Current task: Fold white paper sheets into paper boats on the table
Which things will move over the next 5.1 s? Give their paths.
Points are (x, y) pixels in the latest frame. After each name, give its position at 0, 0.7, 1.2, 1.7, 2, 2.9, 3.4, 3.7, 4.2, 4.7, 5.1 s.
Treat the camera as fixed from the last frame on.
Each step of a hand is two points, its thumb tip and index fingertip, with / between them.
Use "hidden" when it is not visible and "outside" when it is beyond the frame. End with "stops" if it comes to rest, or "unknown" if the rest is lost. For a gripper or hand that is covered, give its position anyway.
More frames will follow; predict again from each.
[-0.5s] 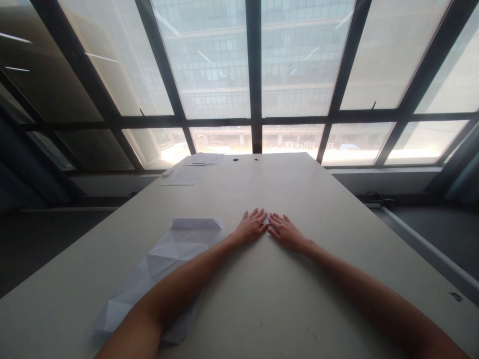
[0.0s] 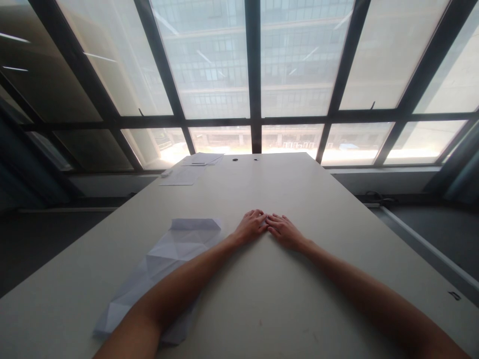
right hand: (269, 229)/(263, 219) (273, 227)/(267, 221) (277, 224)/(271, 219) (280, 221)/(277, 206) (281, 219)/(275, 214) (270, 229)/(266, 216) (273, 226)/(272, 213) (271, 227)/(271, 213) (273, 225)/(272, 212) (269, 231)/(272, 228) (268, 231)/(269, 227)

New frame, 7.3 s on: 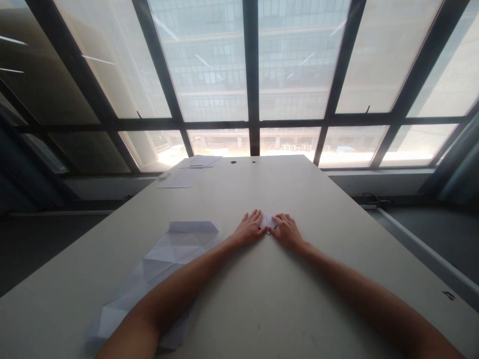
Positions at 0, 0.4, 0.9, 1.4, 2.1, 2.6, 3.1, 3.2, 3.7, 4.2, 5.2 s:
white folded paper boat: (267, 223) (268, 224) (267, 221) (267, 226) (268, 237) (268, 237) (269, 228) (269, 225) (269, 211) (268, 210) (268, 226)
left hand: (267, 228)/(264, 214) (268, 230)/(267, 216) (269, 229)/(264, 209) (267, 222)/(266, 220) (269, 226)/(263, 231) (268, 223)/(265, 229) (266, 216)/(262, 223) (263, 213)/(261, 219) (253, 204)/(251, 207) (253, 204)/(250, 205) (266, 218)/(266, 213)
right hand: (270, 228)/(271, 220) (270, 230)/(269, 218) (270, 228)/(270, 212) (271, 223)/(270, 216) (269, 224)/(271, 229) (269, 223)/(273, 228) (275, 216)/(277, 222) (277, 214)/(278, 219) (288, 207)/(287, 208) (288, 207)/(290, 208) (269, 223)/(273, 229)

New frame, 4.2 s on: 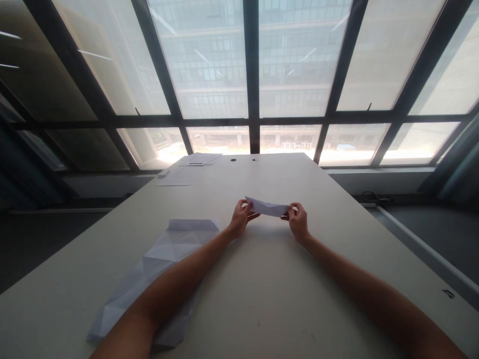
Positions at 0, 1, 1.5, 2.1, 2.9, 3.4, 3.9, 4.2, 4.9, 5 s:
white folded paper boat: (268, 208) (268, 224) (268, 230) (271, 228) (271, 231) (268, 234) (269, 220) (264, 214) (268, 223) (269, 224)
left hand: (253, 203)/(250, 203) (266, 217)/(266, 212) (264, 212)/(264, 215) (262, 209)/(266, 214) (264, 212)/(265, 218) (257, 204)/(261, 211) (267, 215)/(267, 221) (262, 210)/(263, 215) (269, 221)/(270, 222) (265, 215)/(267, 217)
right hand: (288, 205)/(290, 206) (269, 221)/(273, 227) (268, 226)/(274, 232) (270, 223)/(274, 229) (269, 222)/(274, 230) (268, 226)/(273, 232) (265, 226)/(266, 228) (264, 230)/(266, 233) stops

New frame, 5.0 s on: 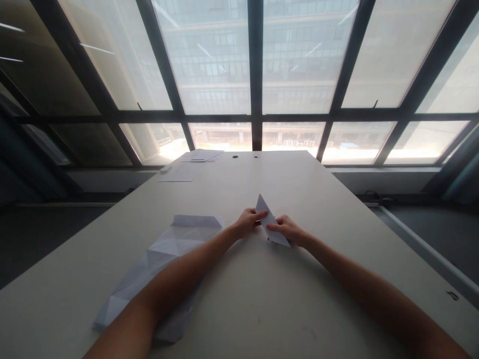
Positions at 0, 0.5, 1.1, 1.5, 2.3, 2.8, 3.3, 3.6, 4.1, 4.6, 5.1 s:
white folded paper boat: (270, 221) (270, 227) (269, 219) (259, 208) (266, 218) (271, 220) (271, 217) (270, 218) (269, 220) (271, 217) (272, 216)
left hand: (267, 212)/(268, 214) (259, 203)/(260, 206) (268, 212)/(267, 215) (257, 202)/(256, 203) (266, 209)/(267, 209) (273, 216)/(266, 200) (272, 214)/(275, 205) (269, 215)/(272, 211) (271, 223)/(269, 221) (268, 222)/(272, 219) (265, 223)/(271, 218)
right hand: (266, 227)/(269, 233) (268, 233)/(274, 237) (267, 220)/(270, 232) (266, 220)/(271, 233) (273, 213)/(272, 223) (276, 215)/(276, 224) (272, 214)/(274, 222) (278, 214)/(277, 221) (275, 219)/(278, 221) (276, 218)/(277, 212) (278, 221)/(272, 212)

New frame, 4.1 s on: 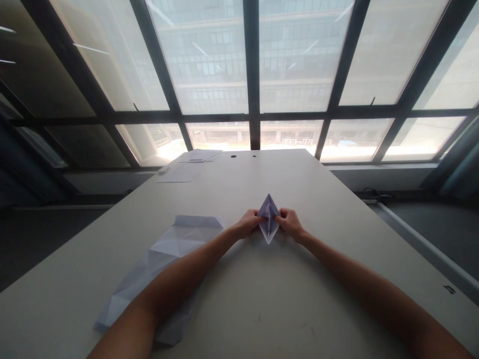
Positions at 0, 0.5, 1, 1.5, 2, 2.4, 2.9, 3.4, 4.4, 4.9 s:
white folded paper boat: (269, 218) (271, 215) (271, 214) (270, 216) (270, 213) (270, 214) (270, 214) (270, 212) (289, 186) (289, 187)
right hand: (274, 217)/(278, 219) (275, 216)/(276, 211) (277, 219)/(271, 211) (277, 220)/(272, 210) (274, 215)/(274, 212) (277, 217)/(278, 212) (280, 204)/(282, 210) (272, 209)/(272, 210) (292, 179)/(295, 182) (300, 201)/(303, 203)

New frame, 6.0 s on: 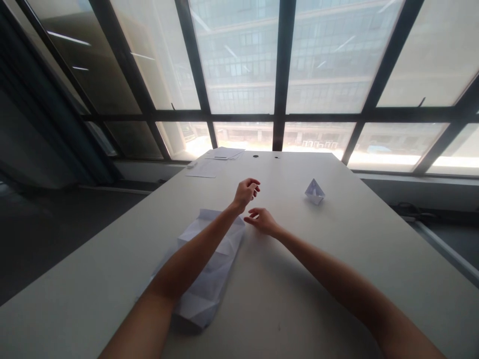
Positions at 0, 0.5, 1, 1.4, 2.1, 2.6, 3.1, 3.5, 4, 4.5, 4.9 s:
creased white paper sheet: (202, 264) (202, 261) (245, 245) (301, 248) (303, 252) (307, 253) (306, 255) (304, 251) (303, 243) (302, 238) (301, 227)
creased white paper sheet: hidden hidden (219, 216) (240, 227) (192, 249) stops
left hand: (256, 188)/(260, 185) (246, 192)/(249, 190) (261, 197)/(267, 194) (278, 219)/(282, 206) (285, 205)/(289, 207) (275, 217)/(279, 214) (280, 245)/(286, 222) (280, 245)/(284, 221) unknown
right hand: (245, 220)/(248, 214) (244, 220)/(245, 219) (277, 203)/(278, 203) (317, 209)/(317, 210) (316, 211)/(315, 212) (313, 211)/(311, 207) (289, 231)/(286, 217) (302, 223)/(302, 211) (296, 236)/(291, 218) (298, 240)/(292, 220) (303, 228)/(295, 223)

